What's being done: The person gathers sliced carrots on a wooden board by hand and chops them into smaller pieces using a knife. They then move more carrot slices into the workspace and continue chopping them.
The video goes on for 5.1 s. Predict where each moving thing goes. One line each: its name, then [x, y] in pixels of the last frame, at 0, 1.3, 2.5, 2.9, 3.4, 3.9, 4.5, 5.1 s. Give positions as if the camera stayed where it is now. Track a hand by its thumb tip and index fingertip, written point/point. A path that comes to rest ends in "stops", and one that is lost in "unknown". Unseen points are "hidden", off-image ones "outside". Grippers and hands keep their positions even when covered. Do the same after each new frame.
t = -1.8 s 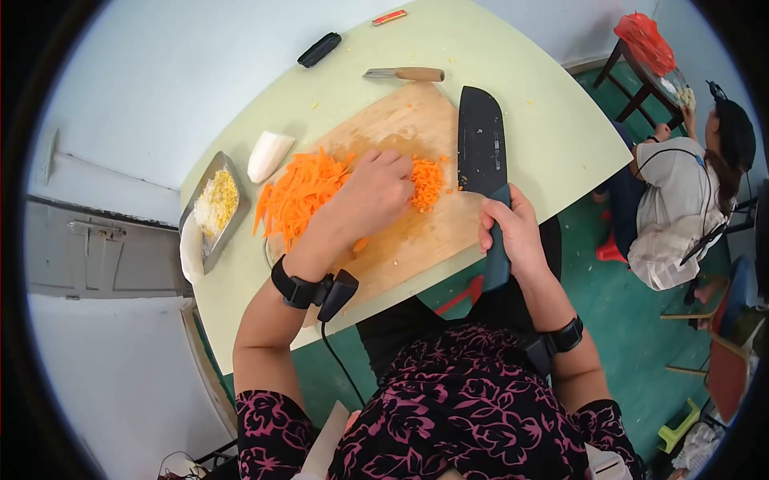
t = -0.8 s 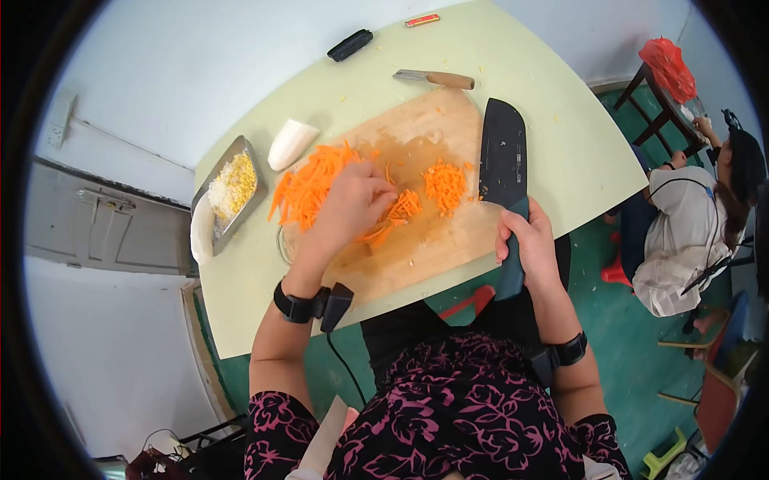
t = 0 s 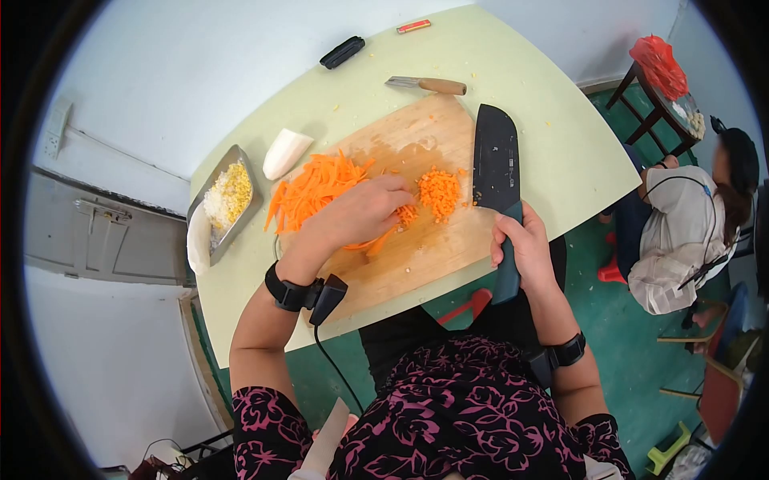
large black kitchen knife with teal handle: [499, 187] [498, 187] [500, 189] [492, 187] [430, 215] [423, 217] stops
small bunch of carrot strips: [394, 224] [406, 207] [394, 217] [403, 217] [406, 208] stops
left hand: [394, 218]/[411, 204] [407, 208]/[403, 199] [400, 187]/[400, 179] [402, 207]/[404, 196] [402, 218]/[402, 203] [401, 212]/[400, 202] stops
right hand: [498, 214]/[494, 203] [496, 216]/[495, 215] [497, 217]/[493, 211] [487, 223]/[488, 222] [449, 268]/[456, 251] [443, 267]/[450, 249] [440, 267]/[451, 248] [442, 265]/[455, 254]

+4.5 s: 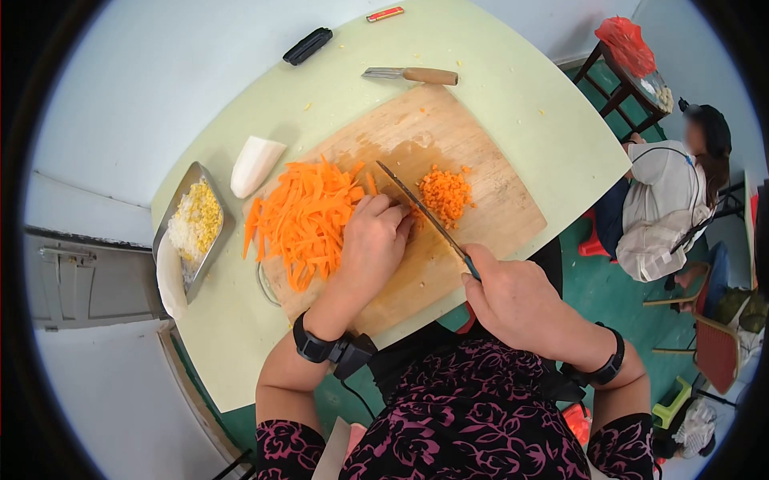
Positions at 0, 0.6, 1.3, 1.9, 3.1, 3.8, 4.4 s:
large black kitchen knife with teal handle: [439, 228] [441, 225] [438, 210] [428, 225] [430, 211] [432, 210] [428, 201]
right hand: [470, 281]/[475, 258] [472, 279]/[481, 263] [470, 264]/[485, 261] [472, 287]/[482, 280] [460, 269]/[473, 262] [458, 259]/[472, 255] [448, 247]/[461, 244]

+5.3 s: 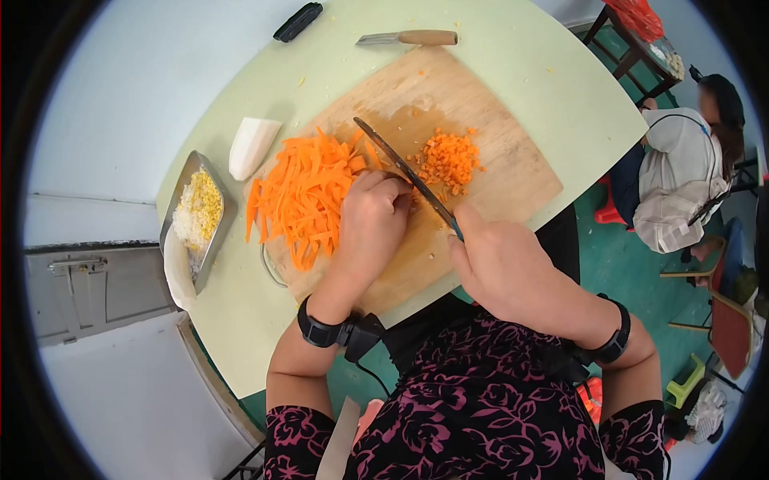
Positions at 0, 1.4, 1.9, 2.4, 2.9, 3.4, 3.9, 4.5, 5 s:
large black kitchen knife with teal handle: [425, 192] [432, 176] hidden hidden hidden [491, 154] [485, 163] [474, 184] [476, 190]
small bunch of carrot strips: [415, 198] [400, 202] hidden hidden hidden [391, 206] stops
left hand: [403, 196]/[407, 190] [392, 182]/[396, 173] [387, 197]/[388, 181] unknown
right hand: [455, 247]/[470, 239] [458, 221]/[470, 218] [427, 231]/[431, 219] unknown

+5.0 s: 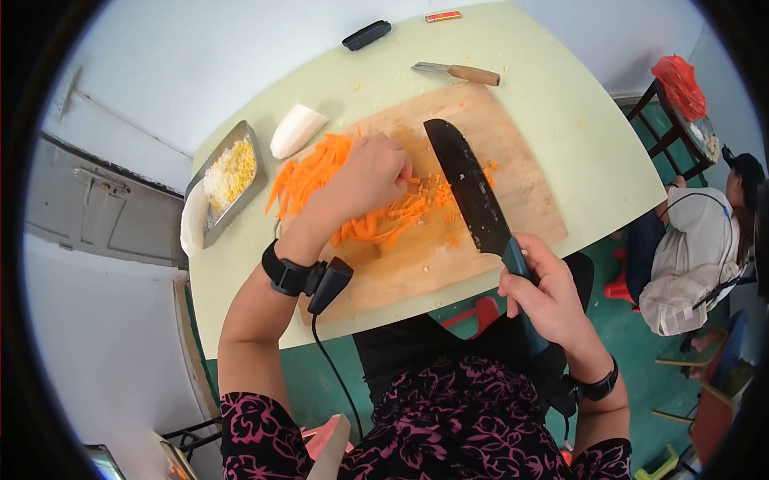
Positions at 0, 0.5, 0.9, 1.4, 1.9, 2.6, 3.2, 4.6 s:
large black kitchen knife with teal handle: [482, 214] [480, 217] [460, 215] [431, 220] [433, 232] [429, 219] [423, 220] [423, 222]
left hand: [395, 177]/[398, 174] [391, 179]/[388, 181] [398, 206]/[398, 204] [414, 220]/[412, 206] [410, 220]/[418, 205] [413, 216]/[419, 206] [414, 216]/[417, 205] [406, 220]/[411, 213]
right hand: [504, 277]/[499, 249] [500, 281]/[495, 252] [485, 276]/[481, 251] [458, 293]/[460, 238] [463, 324]/[457, 263] [456, 306]/[461, 259] [450, 302]/[453, 251] [446, 295]/[448, 251]

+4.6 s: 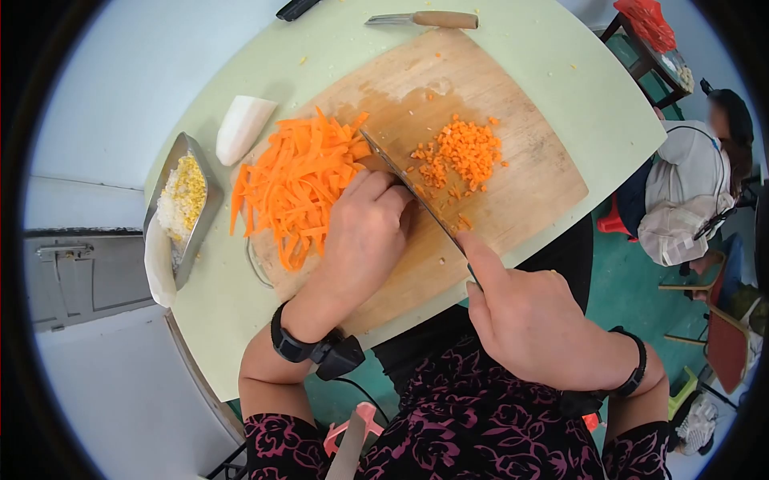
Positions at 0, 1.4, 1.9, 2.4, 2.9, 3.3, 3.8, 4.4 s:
large black kitchen knife with teal handle: [430, 210] [417, 220] [433, 218] [424, 203] [432, 227] [424, 225] [424, 233] [438, 208]
small bunch of carrot strips: hidden [403, 195] [404, 202] [403, 206] [402, 210] [394, 208] stops
left hand: [403, 206]/[408, 197] [400, 212]/[410, 192] [392, 211]/[394, 194] [396, 218]/[404, 203] [392, 226]/[392, 202] [387, 218]/[380, 196] stops
right hand: [479, 295]/[469, 239] [465, 306]/[457, 250] [481, 299]/[474, 243] [465, 265]/[458, 221] [479, 305]/[475, 250] [477, 315]/[473, 259] [481, 321]/[473, 260] [486, 295]/[483, 247]

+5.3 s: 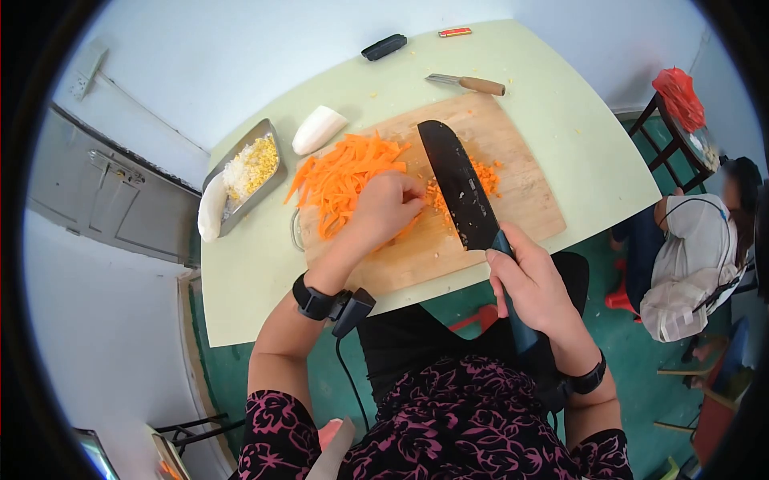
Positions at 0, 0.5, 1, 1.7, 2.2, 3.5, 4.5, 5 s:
large black kitchen knife with teal handle: [471, 211] [466, 218] [453, 214] [472, 210] [452, 209] [466, 210] [454, 214] [446, 216]
small bunch of carrot strips: [416, 215] [417, 213] [415, 212] [420, 204] [425, 199] [432, 207] [428, 206] hidden
left hand: [420, 204]/[419, 194] [413, 225]/[417, 216] [418, 223]/[412, 196] [413, 209]/[412, 199] [418, 206]/[420, 193] [421, 204]/[422, 198] [418, 206]/[421, 201] [412, 210]/[415, 203]
right hand: [494, 253]/[485, 252] [487, 259]/[483, 250] [477, 272]/[481, 243] [495, 259]/[494, 236] [480, 265]/[484, 238] [484, 231]/[482, 226] [489, 264]/[485, 241] [469, 282]/[474, 260]

